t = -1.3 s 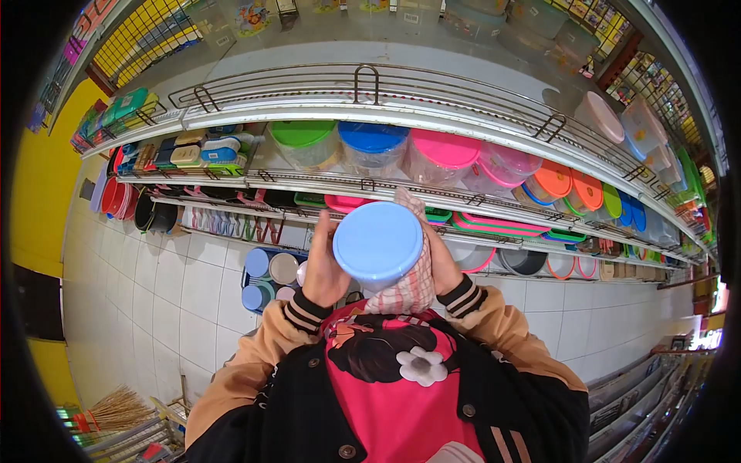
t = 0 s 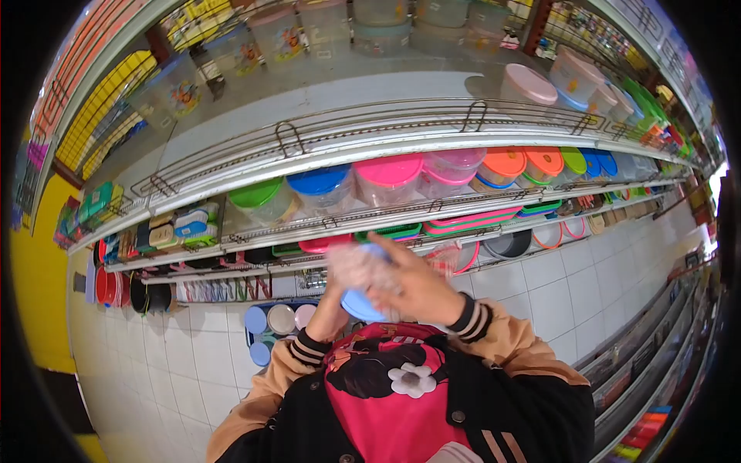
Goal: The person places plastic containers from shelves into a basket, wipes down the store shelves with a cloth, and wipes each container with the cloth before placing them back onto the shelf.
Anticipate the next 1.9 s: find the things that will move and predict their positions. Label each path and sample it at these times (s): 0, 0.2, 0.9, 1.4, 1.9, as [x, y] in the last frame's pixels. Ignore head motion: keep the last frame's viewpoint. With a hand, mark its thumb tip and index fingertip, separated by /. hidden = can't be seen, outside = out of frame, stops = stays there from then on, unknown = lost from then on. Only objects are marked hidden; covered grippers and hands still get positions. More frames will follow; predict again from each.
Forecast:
clear round container with light blue lid: [364, 296] [379, 305] [472, 58] [476, 81] [475, 81]
pink checkered cloth: [361, 271] [376, 273] [461, 286] [472, 291] [443, 292]
left hand: [346, 275]/[353, 263] [363, 272]/[370, 256] [448, 17]/[453, 38] [463, 47]/[458, 68] [466, 49]/[447, 59]
right hand: [376, 285]/[376, 254] [381, 279]/[388, 248] [460, 293]/[464, 279] [468, 297]/[472, 287] [439, 297]/[444, 287]

